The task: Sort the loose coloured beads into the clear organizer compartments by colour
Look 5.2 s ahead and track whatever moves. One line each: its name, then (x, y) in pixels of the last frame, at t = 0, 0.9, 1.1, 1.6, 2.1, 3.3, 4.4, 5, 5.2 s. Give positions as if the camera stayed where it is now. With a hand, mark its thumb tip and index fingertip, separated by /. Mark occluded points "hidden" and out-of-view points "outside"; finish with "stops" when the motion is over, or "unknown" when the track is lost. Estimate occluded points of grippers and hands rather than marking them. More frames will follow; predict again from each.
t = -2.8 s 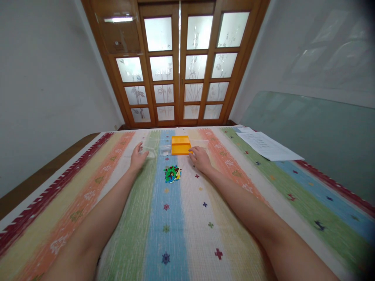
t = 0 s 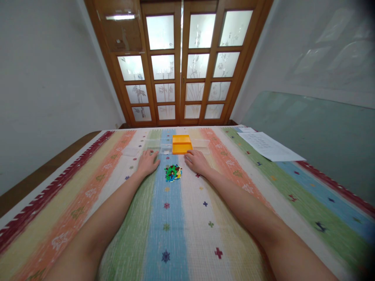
clear hinged plastic box: (132, 152) (132, 152) (132, 152) (132, 152) (132, 152) (171, 158) (174, 161) (176, 161) (175, 156)
right hand: (186, 160)/(185, 157) (199, 153)/(198, 153) (199, 153)/(198, 153) (199, 152)/(197, 152) (199, 152)/(197, 152) (177, 157)/(176, 152) (176, 163)/(179, 157) (181, 158)/(179, 156) (186, 153)/(183, 149)

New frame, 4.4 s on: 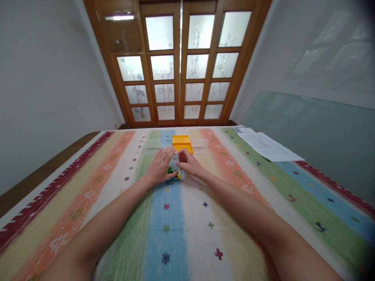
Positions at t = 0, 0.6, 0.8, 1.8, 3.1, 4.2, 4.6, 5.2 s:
clear hinged plastic box: (173, 162) (176, 161) (174, 156) (167, 156) (133, 148) (136, 148) stops
left hand: (177, 171)/(177, 149) (177, 169)/(179, 150) (176, 169)/(171, 146) (157, 157)/(158, 157) (124, 152)/(125, 149) (141, 156)/(141, 153) (143, 156)/(144, 153) (151, 156)/(153, 153)
right hand: (176, 163)/(179, 157) (180, 159)/(178, 156) (186, 153)/(182, 149) (181, 157)/(179, 155) (185, 159)/(182, 159) (183, 161)/(181, 161) (183, 161)/(181, 162) (181, 164)/(180, 165)

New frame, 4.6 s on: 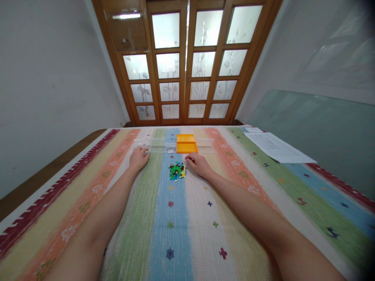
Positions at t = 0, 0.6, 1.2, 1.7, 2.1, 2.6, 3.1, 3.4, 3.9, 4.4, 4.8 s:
white bead: hidden hidden hidden hidden hidden hidden hidden hidden (170, 163) (152, 150) (139, 148)
left hand: (148, 154)/(149, 151) (156, 154)/(158, 151) (172, 163)/(173, 163) (174, 171)/(176, 169) (173, 168)/(176, 167) (173, 167)/(176, 169) (173, 169)/(175, 170) (173, 167)/(175, 168) (170, 165)/(172, 164) (154, 151)/(155, 151) (139, 148)/(139, 147)
right hand: (188, 160)/(185, 161) (186, 163)/(184, 164) (187, 164)/(185, 164) (187, 165)/(184, 165) (185, 169)/(180, 168) (187, 165)/(185, 165) (188, 166)/(185, 166) (186, 168)/(182, 166) (186, 168)/(185, 169) (189, 165)/(189, 166) (190, 166)/(188, 167)

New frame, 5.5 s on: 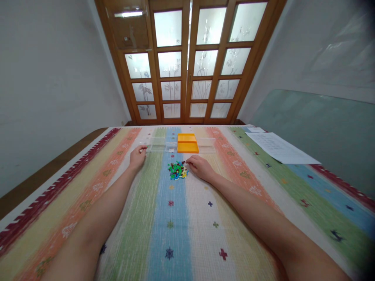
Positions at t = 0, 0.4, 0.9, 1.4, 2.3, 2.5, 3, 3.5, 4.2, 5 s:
yellow bead: hidden hidden hidden hidden hidden hidden (182, 168) (184, 164) (183, 163) (171, 150)
left hand: (145, 151)/(147, 148) (160, 158)/(163, 157) (166, 164)/(170, 161) (165, 164)/(170, 161) (169, 166)/(173, 164) (171, 166)/(176, 166) (178, 172)/(183, 170) (179, 173)/(185, 169) (176, 169)/(183, 164) (170, 157)/(172, 150)
right hand: (190, 164)/(186, 165) (192, 161)/(187, 159) (193, 159)/(192, 149) (191, 159)/(190, 151) (187, 176)/(184, 175) (186, 176)/(184, 176) (186, 169)/(186, 169) (187, 165)/(185, 164) (187, 165)/(184, 161) (187, 164)/(184, 161)

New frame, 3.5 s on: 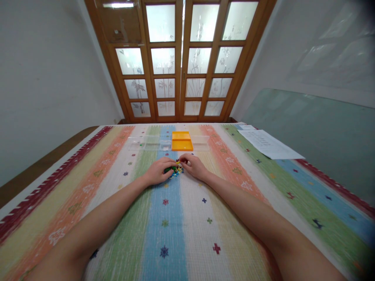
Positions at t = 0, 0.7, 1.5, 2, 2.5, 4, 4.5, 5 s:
yellow bead: (178, 162) (177, 161) (165, 149) stops
left hand: (173, 171)/(180, 167) (171, 167)/(178, 162) (164, 155)/(167, 148) (162, 162)/(168, 162) (163, 164)/(165, 164) (139, 147)/(140, 146) (141, 149)/(142, 149) (150, 149)/(152, 147)

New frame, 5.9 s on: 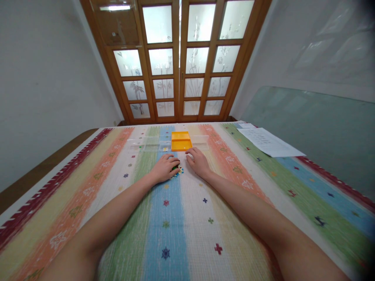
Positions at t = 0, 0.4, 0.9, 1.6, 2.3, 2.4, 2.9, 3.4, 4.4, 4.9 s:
left hand: (181, 170)/(182, 165) (181, 170)/(183, 167) (174, 160)/(178, 158) (149, 145)/(152, 143) (149, 146)/(151, 144) (151, 147)/(152, 144) (152, 148)/(152, 144) (155, 150)/(158, 147) (160, 155)/(164, 152) (161, 156)/(164, 153)
right hand: (188, 156)/(185, 155) (188, 156)/(185, 155) (186, 158)/(183, 156) (177, 166)/(174, 161) (181, 160)/(180, 160) (183, 159)/(181, 160) (185, 161)/(184, 160) (200, 148)/(199, 147) (203, 147)/(201, 145) (186, 166)/(183, 167)

